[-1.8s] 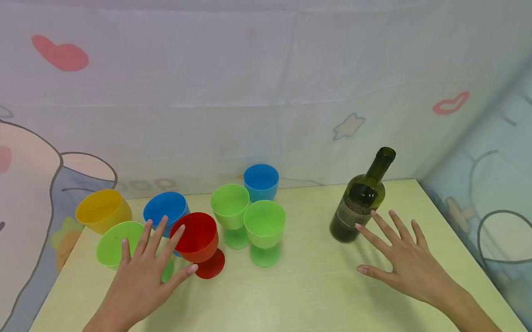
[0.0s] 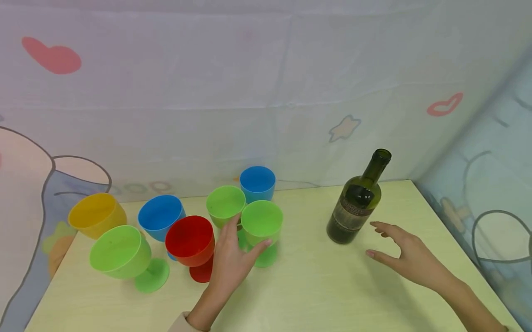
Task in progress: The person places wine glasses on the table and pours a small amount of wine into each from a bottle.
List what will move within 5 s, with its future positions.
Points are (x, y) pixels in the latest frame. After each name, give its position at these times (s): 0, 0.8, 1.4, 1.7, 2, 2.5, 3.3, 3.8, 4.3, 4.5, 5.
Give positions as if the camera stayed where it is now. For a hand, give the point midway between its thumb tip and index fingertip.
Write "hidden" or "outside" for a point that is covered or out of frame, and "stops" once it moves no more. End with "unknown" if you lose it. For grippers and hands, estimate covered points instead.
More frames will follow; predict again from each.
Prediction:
dark green wine bottle: (357, 201) (357, 201) (358, 201) (357, 201) (359, 202) (357, 207) (364, 207) (349, 213) (356, 221) (358, 220) (360, 217)
right hand: (362, 233) (355, 193) (353, 191) (352, 193) (352, 194) (349, 200) (354, 202) (342, 213) (337, 219) (336, 217) (335, 214)

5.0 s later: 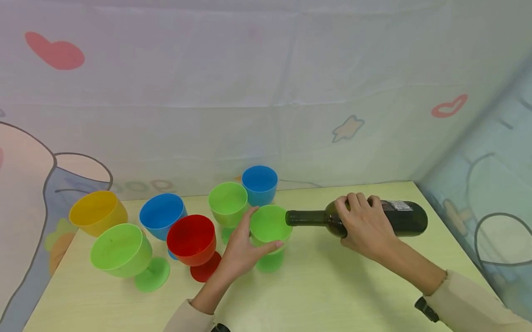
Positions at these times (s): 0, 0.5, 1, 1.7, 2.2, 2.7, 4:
dark green wine bottle: (362, 219) (363, 211) (364, 209) (363, 208) (365, 207) (366, 206) hidden
right hand: (338, 215) (335, 213) (335, 210) (334, 208) stops

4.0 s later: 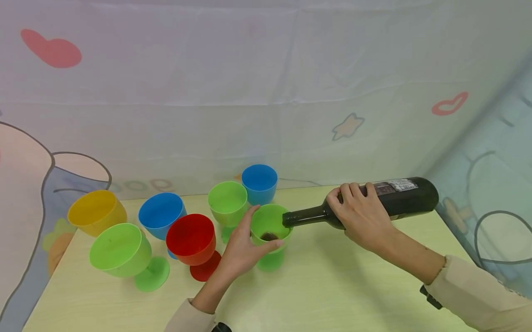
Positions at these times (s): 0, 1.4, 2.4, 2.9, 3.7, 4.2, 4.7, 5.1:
dark green wine bottle: hidden (367, 204) (357, 224) (366, 220) (387, 219) (392, 222) stops

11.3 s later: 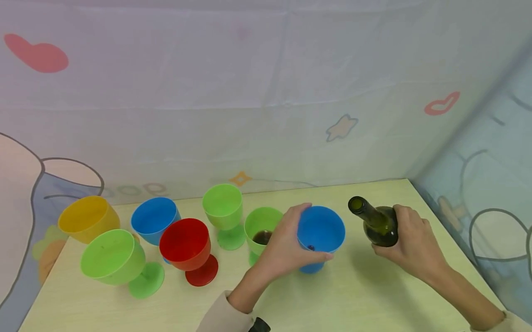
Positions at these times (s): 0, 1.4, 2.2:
dark green wine bottle: (383, 227) (424, 223) (432, 217)
right hand: (375, 225) (389, 219) (391, 217)

